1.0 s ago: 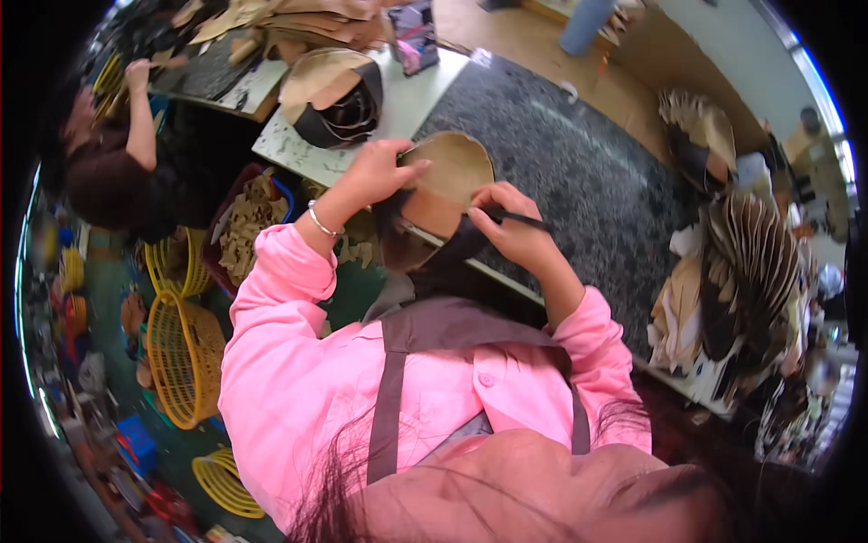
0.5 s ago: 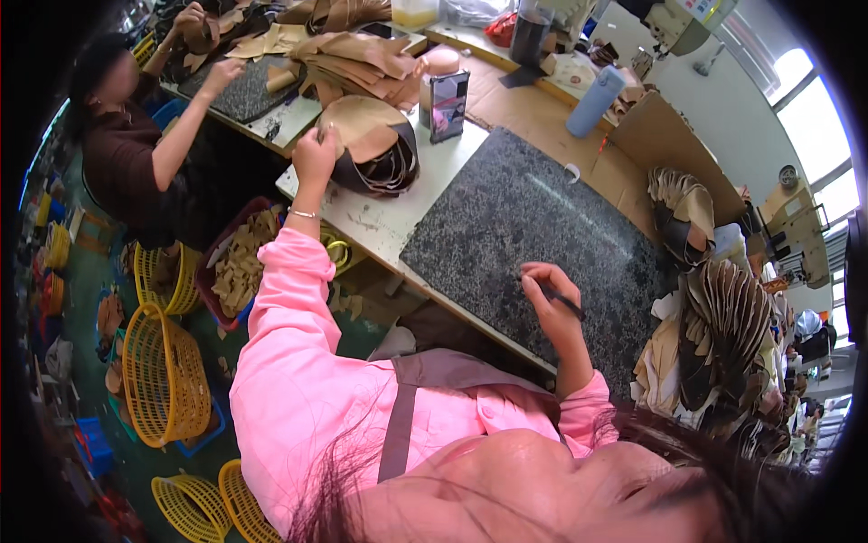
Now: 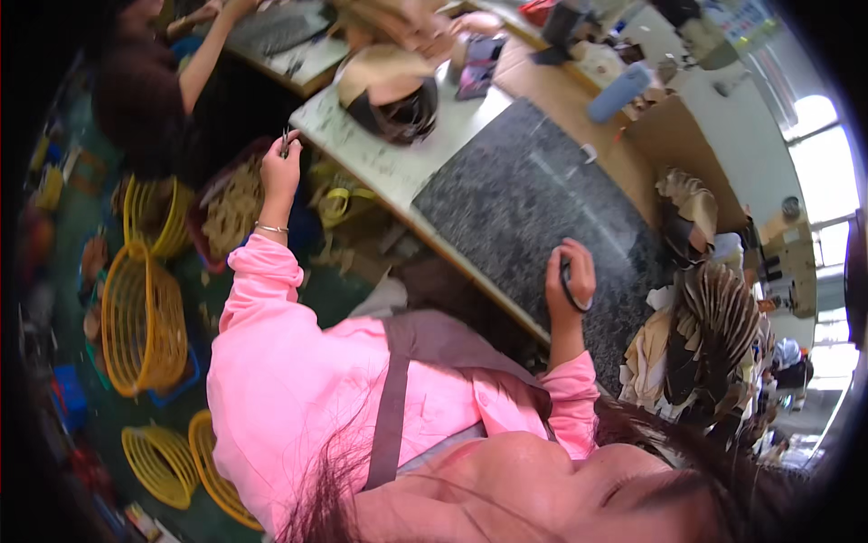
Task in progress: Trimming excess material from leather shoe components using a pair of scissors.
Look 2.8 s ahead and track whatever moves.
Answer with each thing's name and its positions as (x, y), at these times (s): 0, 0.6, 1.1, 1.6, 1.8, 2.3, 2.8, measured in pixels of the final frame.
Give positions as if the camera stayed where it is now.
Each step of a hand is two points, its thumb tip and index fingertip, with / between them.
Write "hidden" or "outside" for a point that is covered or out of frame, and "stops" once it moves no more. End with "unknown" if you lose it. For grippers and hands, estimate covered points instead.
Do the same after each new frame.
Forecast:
small thread snips scissors: (285, 144) (262, 244) (219, 124) outside outside outside hidden
thin black leather strip: (567, 286) (551, 274) outside outside outside (504, 21) (473, 52)
left hand: (296, 144)/(296, 136) (277, 240)/(282, 233) (239, 120)/(247, 118) outside outside outside outside
right hand: (557, 252)/(561, 250) (524, 223)/(520, 217) outside outside outside (481, 19)/(483, 16) (468, 47)/(468, 42)

